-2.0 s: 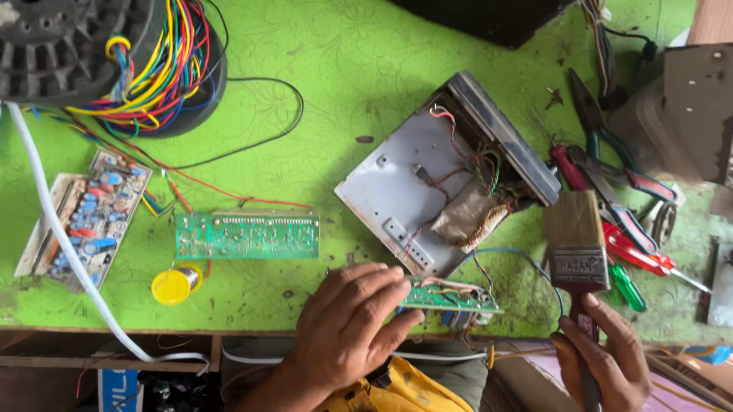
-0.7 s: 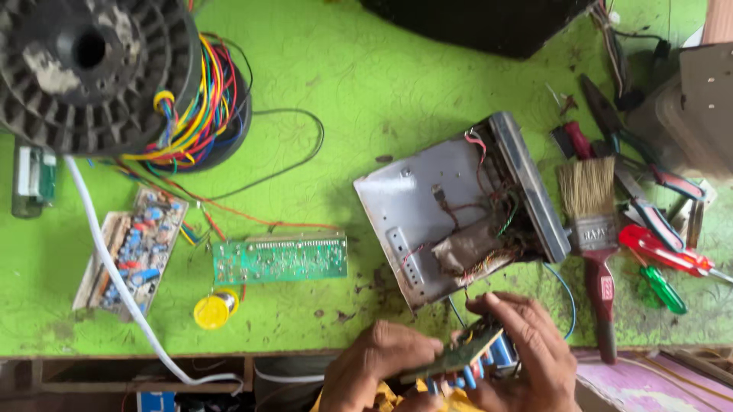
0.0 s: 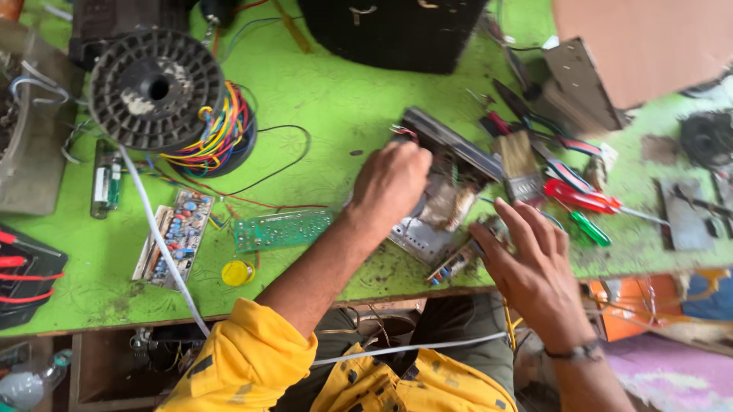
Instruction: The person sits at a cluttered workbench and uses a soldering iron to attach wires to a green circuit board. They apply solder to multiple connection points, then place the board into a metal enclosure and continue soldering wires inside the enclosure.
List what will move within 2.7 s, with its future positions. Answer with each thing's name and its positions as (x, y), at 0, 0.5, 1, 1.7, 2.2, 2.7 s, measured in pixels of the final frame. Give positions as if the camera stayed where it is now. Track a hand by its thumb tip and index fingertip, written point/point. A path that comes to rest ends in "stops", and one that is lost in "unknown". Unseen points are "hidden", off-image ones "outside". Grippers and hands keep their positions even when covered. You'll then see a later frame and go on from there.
circuit board with blue capacitors and trailing wires: (460, 259) (479, 260) (477, 240) stops
open metal enclosure with black front panel: (441, 189) (413, 185) (409, 188) (402, 194) (410, 189) (422, 183)
blue-handled soldering iron: hidden outside outside outside (721, 230) (659, 265)
left hand: (426, 181)/(414, 171) (403, 176)/(393, 168) (397, 186)/(407, 181) (387, 173)/(403, 175) (390, 172)/(397, 172) (398, 167)/(408, 163)
right hand: (488, 262)/(470, 227) (495, 252)/(484, 232) (528, 278)/(535, 250) outside (728, 223)/outside (654, 263)/(665, 254)

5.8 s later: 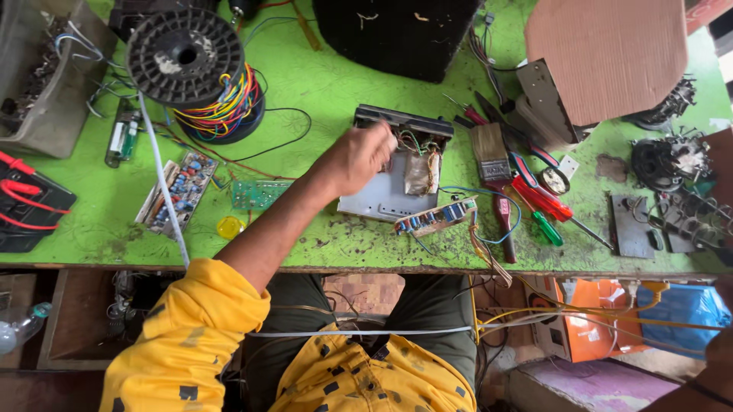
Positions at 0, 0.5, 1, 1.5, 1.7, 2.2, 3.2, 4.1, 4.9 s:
circuit board with blue capacitors and trailing wires: (435, 217) (435, 217) (448, 176) (451, 143) (440, 144) stops
green circuit board with heat sink: (260, 195) (260, 195) (260, 195) (371, 178) (372, 174) (347, 180) (375, 190) (387, 198) (387, 198)
left hand: (393, 147)/(382, 157) (346, 99)/(322, 111) (279, 185)/(285, 160) (349, 176)/(368, 159) (363, 192)/(375, 171) (380, 203)/(333, 152) (350, 167)/(342, 149) (402, 148)/(399, 143) (398, 152)/(395, 152)

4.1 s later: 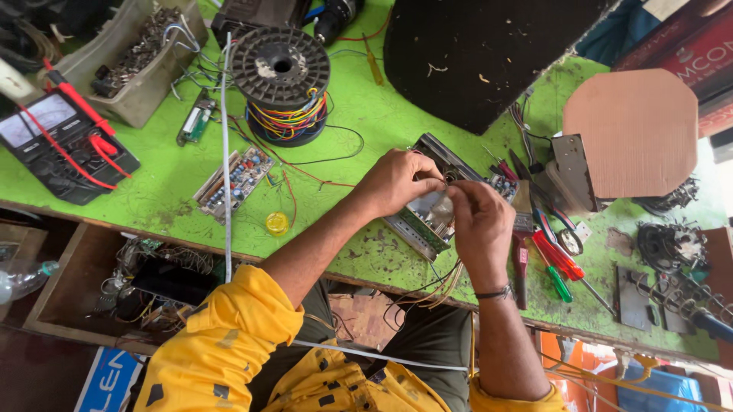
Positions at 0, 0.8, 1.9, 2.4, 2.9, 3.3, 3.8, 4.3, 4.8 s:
green circuit board with heat sink: (419, 229) (419, 229) (419, 229) (419, 229) (414, 213) (403, 244) (381, 279) (405, 236) (400, 238)
left hand: (439, 187)/(436, 182) (434, 190)/(430, 189) (444, 194)/(439, 188) (435, 187)/(433, 182) (391, 161)/(389, 161) (366, 217)/(363, 190) (366, 248)/(383, 236) (392, 208)/(403, 173) (400, 189)/(407, 186)
right hand: (454, 189)/(455, 187) (443, 184)/(442, 190) (451, 187)/(455, 188) (450, 189)/(457, 196) (434, 229)/(438, 214) (435, 252)/(418, 245) (413, 306)/(427, 245) (425, 256)/(434, 245) (404, 274)/(410, 255)

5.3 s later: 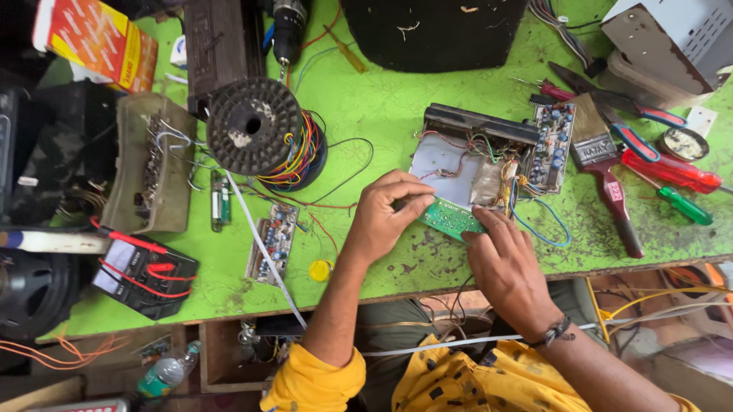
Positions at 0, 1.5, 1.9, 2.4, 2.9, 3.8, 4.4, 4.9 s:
green circuit board with heat sink: (450, 219) (478, 212) stops
left hand: (430, 202)/(431, 191) (429, 202)/(428, 197) (412, 199)/(415, 196) (425, 202)/(426, 193) (427, 204)/(427, 198) (446, 203)/(444, 195) (441, 209)/(440, 205) (440, 213)/(441, 206)
right hand: (469, 250)/(469, 231) (438, 201)/(446, 196) (463, 237)/(475, 234) outside outside outside (595, 251)/(612, 238) (585, 249)/(601, 239)

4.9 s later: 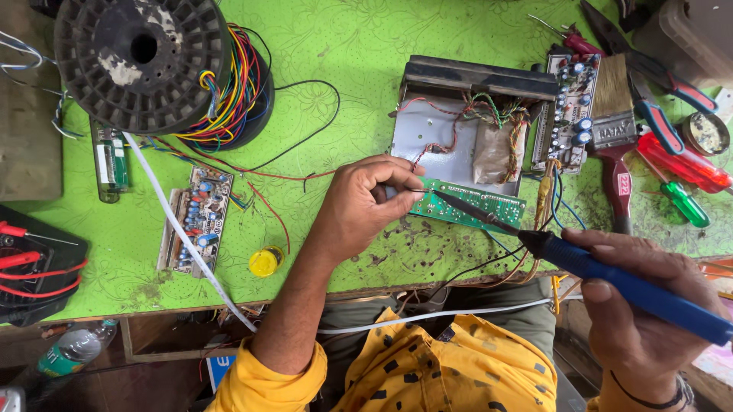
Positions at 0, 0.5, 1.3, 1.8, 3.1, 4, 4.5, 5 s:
blue-handled soldering iron: (584, 263) (578, 271) (575, 285) (606, 277) (570, 279) (567, 276) stops
right hand: (592, 278)/(608, 262) (579, 282)/(594, 267) (574, 296)/(598, 276) (628, 304)/(648, 288) (572, 290)/(585, 272) (566, 286)/(580, 269) (568, 288)/(580, 264) (570, 286)/(581, 262)

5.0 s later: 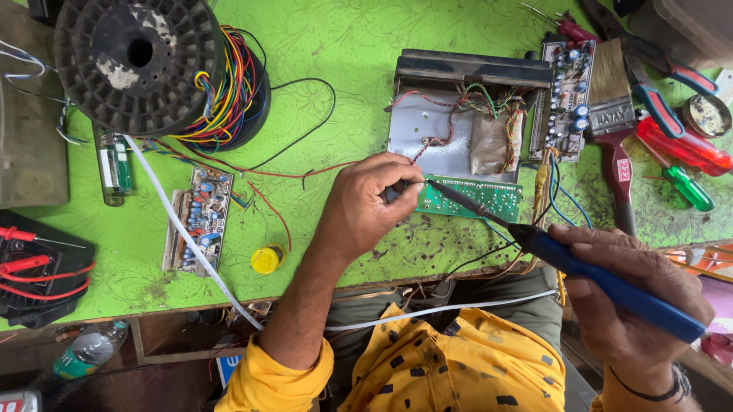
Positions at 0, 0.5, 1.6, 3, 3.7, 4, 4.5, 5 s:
circuit board with blue capacitors and trailing wires: (567, 101) (567, 101) (567, 101) (564, 74) (520, 102) (515, 108) (524, 111) (517, 96)
blue-handled soldering iron: (567, 259) (570, 252) (575, 267) outside (658, 261) (650, 236) (634, 234) (599, 228)
left hand: (418, 189)/(417, 179) (418, 191)/(416, 181) (416, 191)/(411, 185) (540, 117)/(515, 124) (486, 124)/(466, 120) (461, 141)/(459, 117) (460, 137)/(463, 111) (472, 145)/(472, 112)
right hand: (570, 270)/(582, 246) (572, 258)/(584, 237) (572, 276)/(590, 256) outside (662, 278)/(676, 262) (641, 260)/(667, 246) (637, 248)/(640, 228) (597, 239)/(601, 219)

